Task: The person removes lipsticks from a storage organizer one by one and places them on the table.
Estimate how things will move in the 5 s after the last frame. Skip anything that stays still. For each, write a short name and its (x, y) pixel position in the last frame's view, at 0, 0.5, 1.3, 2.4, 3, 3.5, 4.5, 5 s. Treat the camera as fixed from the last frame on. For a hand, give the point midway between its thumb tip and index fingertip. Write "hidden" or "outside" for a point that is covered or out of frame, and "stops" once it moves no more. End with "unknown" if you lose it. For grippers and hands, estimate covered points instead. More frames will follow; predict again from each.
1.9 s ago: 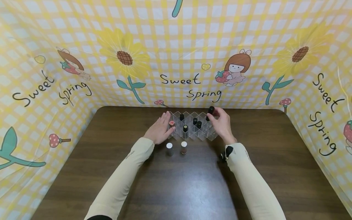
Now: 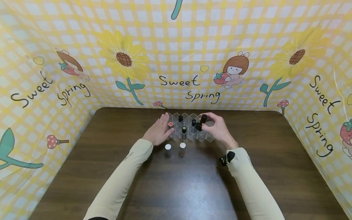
black lipstick: (202, 122) (200, 125) (198, 130) (196, 136) (196, 141) (196, 144) (197, 147) (197, 148)
right hand: (195, 120) (193, 124) (191, 128) (188, 136) (189, 140) (189, 144) (190, 148) (190, 148)

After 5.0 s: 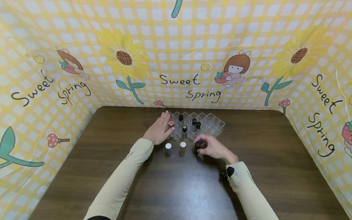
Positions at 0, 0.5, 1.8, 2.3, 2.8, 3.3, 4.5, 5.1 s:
right hand: (191, 147) (189, 145) (194, 125) (193, 125) (192, 124) stops

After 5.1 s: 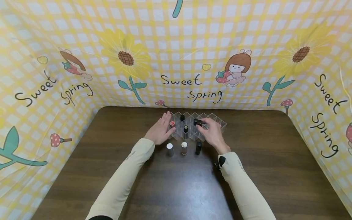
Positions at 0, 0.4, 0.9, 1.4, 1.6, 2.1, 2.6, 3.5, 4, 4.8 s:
black lipstick: (200, 125) (199, 125) (200, 125) (200, 124) (201, 124) (201, 123) (202, 122) (204, 123) (206, 127) (209, 134)
right hand: (191, 123) (192, 125) (192, 124) (193, 124) (194, 124) (194, 123) (195, 120) (197, 120) (200, 125) (202, 132)

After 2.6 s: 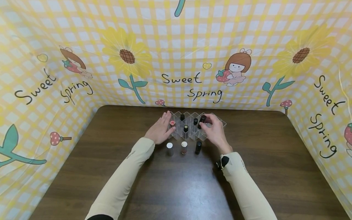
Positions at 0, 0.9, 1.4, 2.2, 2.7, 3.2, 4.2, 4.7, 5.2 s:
black lipstick: (202, 122) (204, 123) (206, 126) (209, 134) (209, 139) (210, 144) (210, 147) stops
right hand: (195, 120) (197, 120) (200, 124) (202, 132) (202, 137) (203, 142) (202, 146) stops

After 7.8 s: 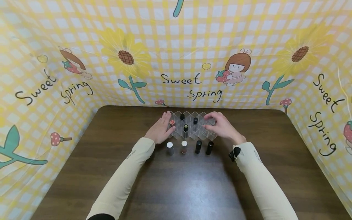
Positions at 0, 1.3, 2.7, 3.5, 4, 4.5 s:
right hand: (198, 122) (189, 120) stops

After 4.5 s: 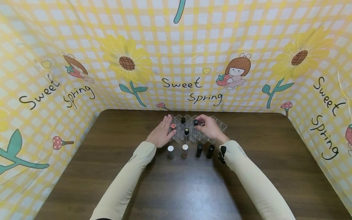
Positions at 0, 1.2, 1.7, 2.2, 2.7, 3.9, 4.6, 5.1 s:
black lipstick: (196, 124) (196, 123) (198, 120) (199, 119) (199, 117) (193, 124) (185, 132) (179, 137)
right hand: (189, 124) (189, 122) (191, 118) (192, 116) (192, 113) (185, 119) (178, 127) (171, 135)

